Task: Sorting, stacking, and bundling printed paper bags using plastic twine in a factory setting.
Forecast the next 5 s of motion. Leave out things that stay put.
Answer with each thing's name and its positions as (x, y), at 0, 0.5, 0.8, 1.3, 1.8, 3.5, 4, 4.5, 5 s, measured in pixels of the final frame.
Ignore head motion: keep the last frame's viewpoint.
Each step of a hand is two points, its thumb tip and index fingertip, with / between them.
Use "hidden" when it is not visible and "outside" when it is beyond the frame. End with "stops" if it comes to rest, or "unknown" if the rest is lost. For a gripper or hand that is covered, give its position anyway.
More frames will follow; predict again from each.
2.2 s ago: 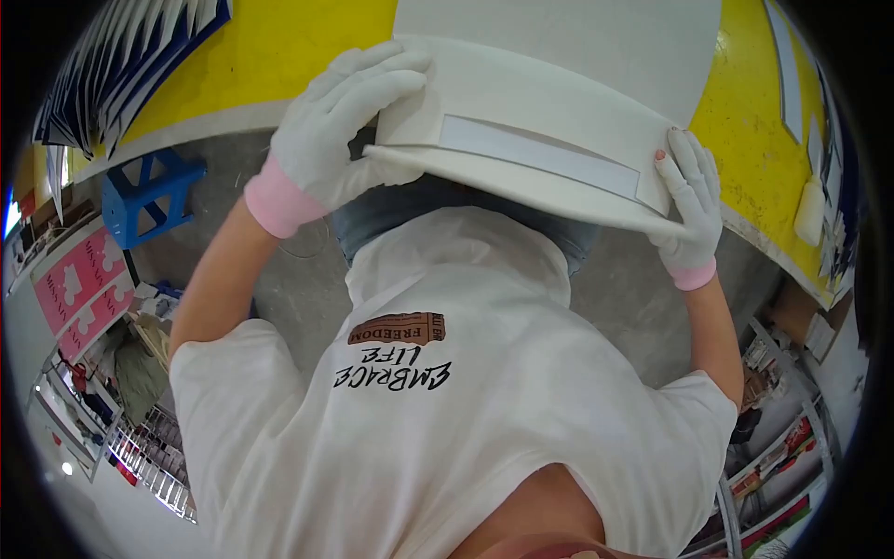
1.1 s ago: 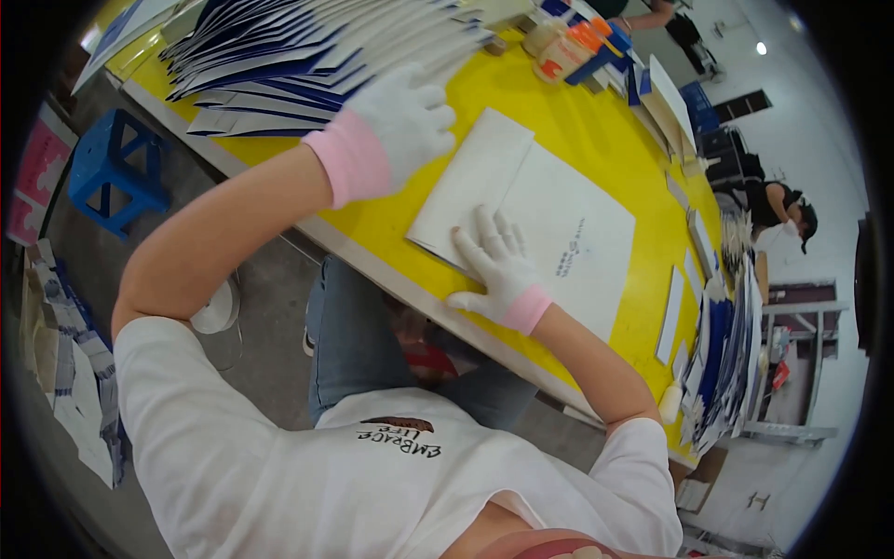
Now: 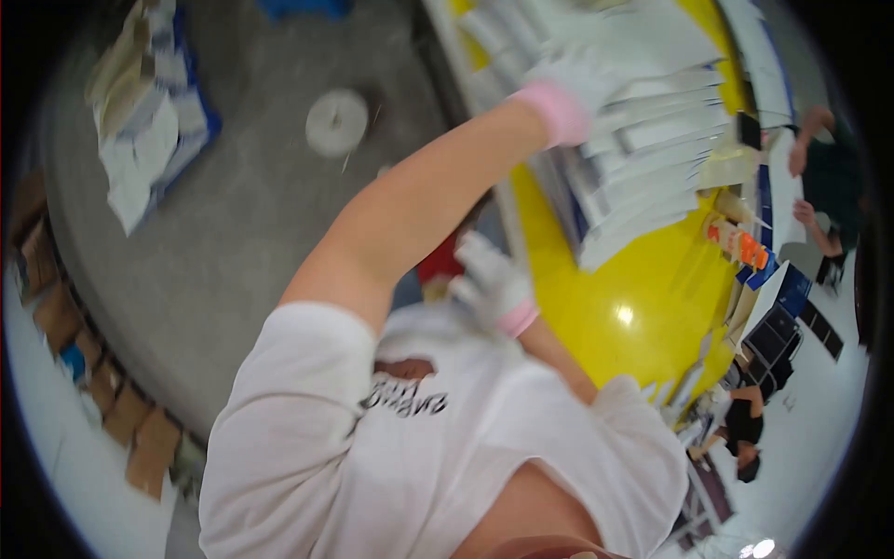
stack of white and blue paper bags: (629, 126) (606, 80) (599, 76) (551, 44) (569, 61) (551, 127) (554, 148) (555, 139) (567, 134)
left hand: (621, 118)/(619, 75) (621, 128)/(613, 86) (592, 118)/(582, 106) (584, 99)/(576, 96) (590, 61)/(581, 70) (547, 25)/(535, 31) (561, 48)/(544, 52) (525, 53)/outside (552, 47)/(551, 4)
right hand: (459, 283)/(461, 250) (673, 36)/(698, 11) outside outside (645, 81)/(689, 132) (602, 227)/(604, 222) (601, 247)/(596, 232) (623, 230)/(669, 220) (575, 142)/(601, 105)

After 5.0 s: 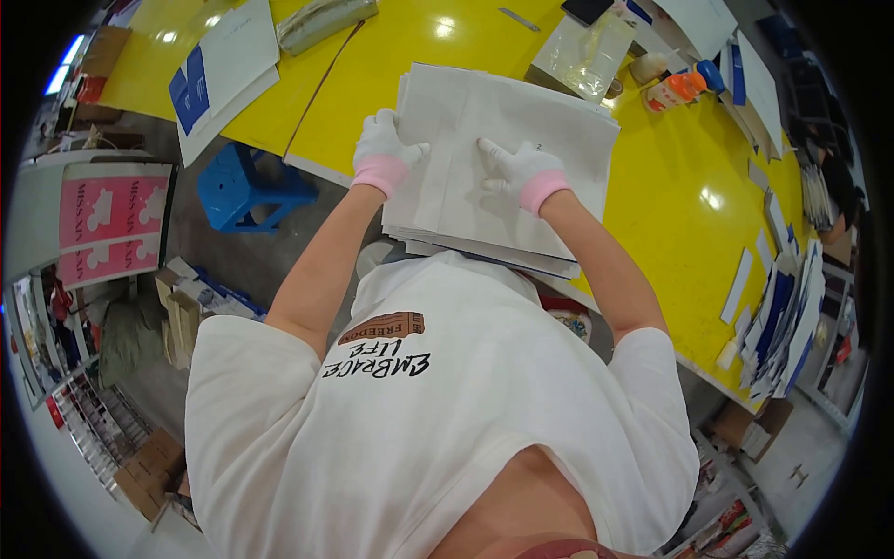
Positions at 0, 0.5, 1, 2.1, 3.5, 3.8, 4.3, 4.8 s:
stack of white and blue paper bags: (500, 165) (504, 170) (514, 167) (494, 173) (463, 215) (448, 234) (432, 247) (438, 205)
left hand: (423, 147)/(395, 121) (456, 146)/(440, 120) (466, 170)/(475, 158) (422, 147)/(409, 131) (362, 209)/(368, 201) (345, 233)/(359, 225) (332, 256)/(349, 247) (314, 234)/(327, 205)
right hand: (492, 185)/(485, 143) (492, 192)/(496, 149) (493, 151)/(497, 144) (578, 194)/(603, 193) (553, 226)/(553, 207) (544, 241)/(540, 217) (526, 244)/(515, 231) (559, 231)/(550, 200)

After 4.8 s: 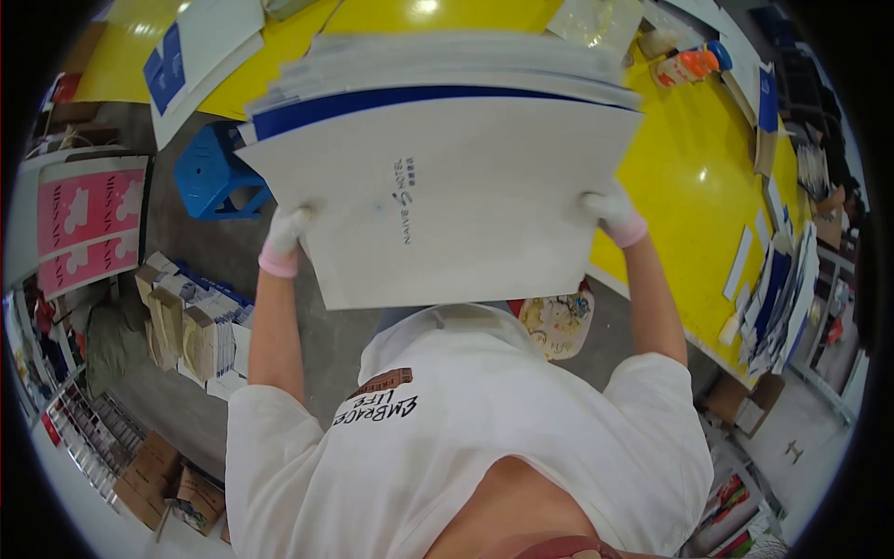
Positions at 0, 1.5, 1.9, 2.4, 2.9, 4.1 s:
stack of white and blue paper bags: (447, 175) (449, 133) (441, 136) (437, 125) (445, 122) hidden
left hand: (305, 213)/(318, 180) (444, 235)/(428, 219) (361, 114)/(290, 80) (374, 101)/(373, 102) (385, 73)/(364, 63) (386, 362)/(377, 363)
right hand: (580, 203)/(566, 170) (465, 44)/(462, 46) (459, 41)/outside (519, 127)/(517, 133) (528, 123)/(556, 130) (421, 230)/(411, 220)

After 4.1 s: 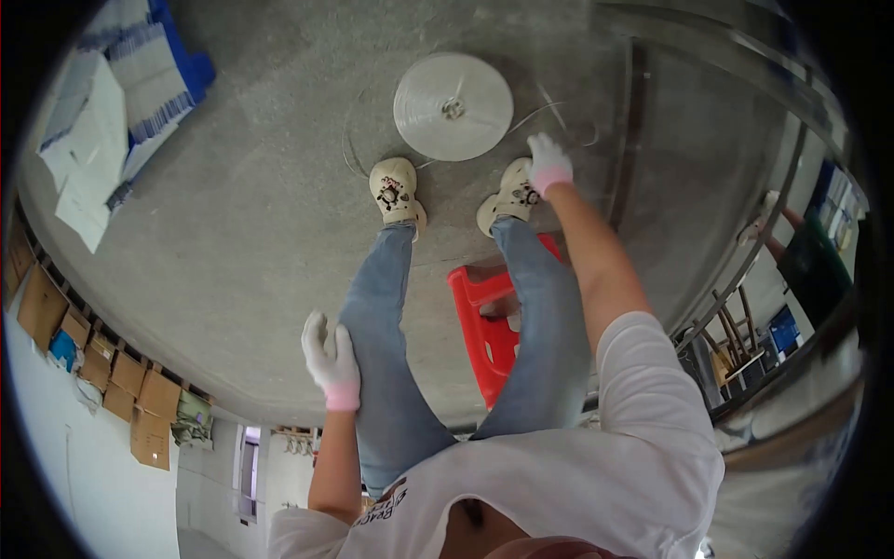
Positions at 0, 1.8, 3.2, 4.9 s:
stack of white and blue paper bags: hidden hidden (803, 396) (753, 365)
white plastic twine: (552, 112) hidden (837, 362) (842, 258)

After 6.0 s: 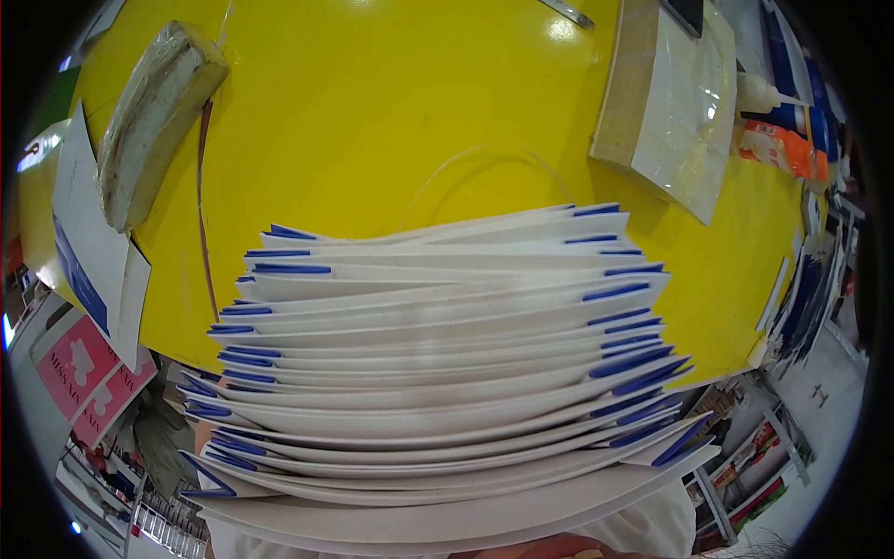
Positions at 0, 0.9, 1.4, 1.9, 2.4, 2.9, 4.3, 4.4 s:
stack of white and blue paper bags: (447, 377) (441, 346) (444, 343) (440, 320) (426, 312) (441, 331) (439, 364) (436, 363)
white plastic twine: (482, 151) (613, 444) (407, 326) (271, 499) (200, 467) (277, 344) (356, 495) (367, 500)
left hand: (277, 295)/(290, 303) (223, 495)/(246, 495) (376, 392)/(353, 361) unknown
right hand: (606, 257)/(606, 236) (642, 438)/(628, 414) (361, 420)/(346, 398) (307, 410)/(276, 328) (276, 338)/(289, 346) (279, 338)/(295, 346) (435, 342)/(453, 362) (433, 339)/(454, 360)

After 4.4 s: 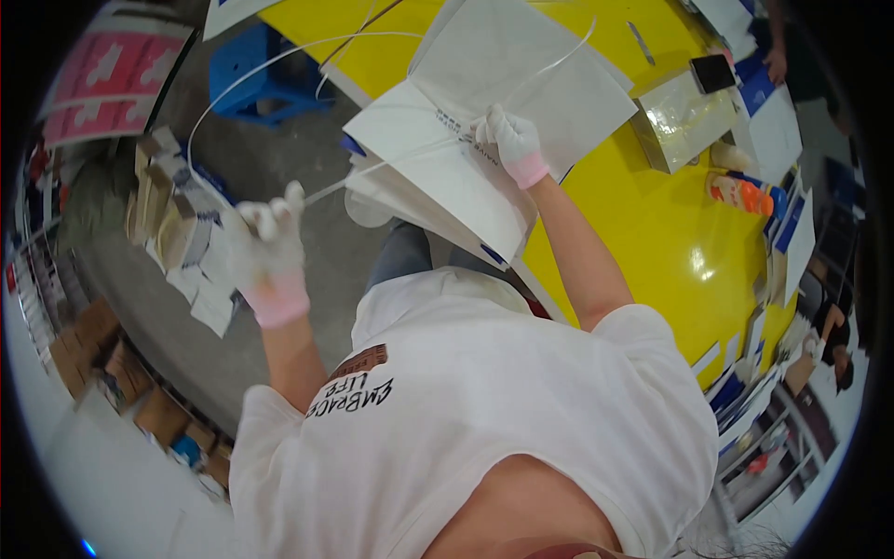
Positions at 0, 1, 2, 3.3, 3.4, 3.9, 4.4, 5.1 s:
stack of white and blue paper bags: (482, 126) (492, 149) (481, 174) (466, 109) (448, 108) stops
white plastic twine: (356, 173) (524, 115) (382, 117) (422, 82) (433, 95) (408, 57) (399, 40) (339, 68)
left hand: (227, 210)/(253, 223) (442, 204)/(460, 200) (261, 134)/(280, 140) (394, 127)/(393, 118) (397, 125)/(395, 118) (360, 103)/(376, 111) (366, 104)/(381, 114) (432, 116)/(440, 122)
right hand: (495, 107)/(487, 140) (557, 29)/(565, 38) (649, 28)/(615, 24) (599, 77)/(606, 74) (546, 95)/(554, 88) (470, 19)/(452, 21) outside (194, 16)/(205, 20)

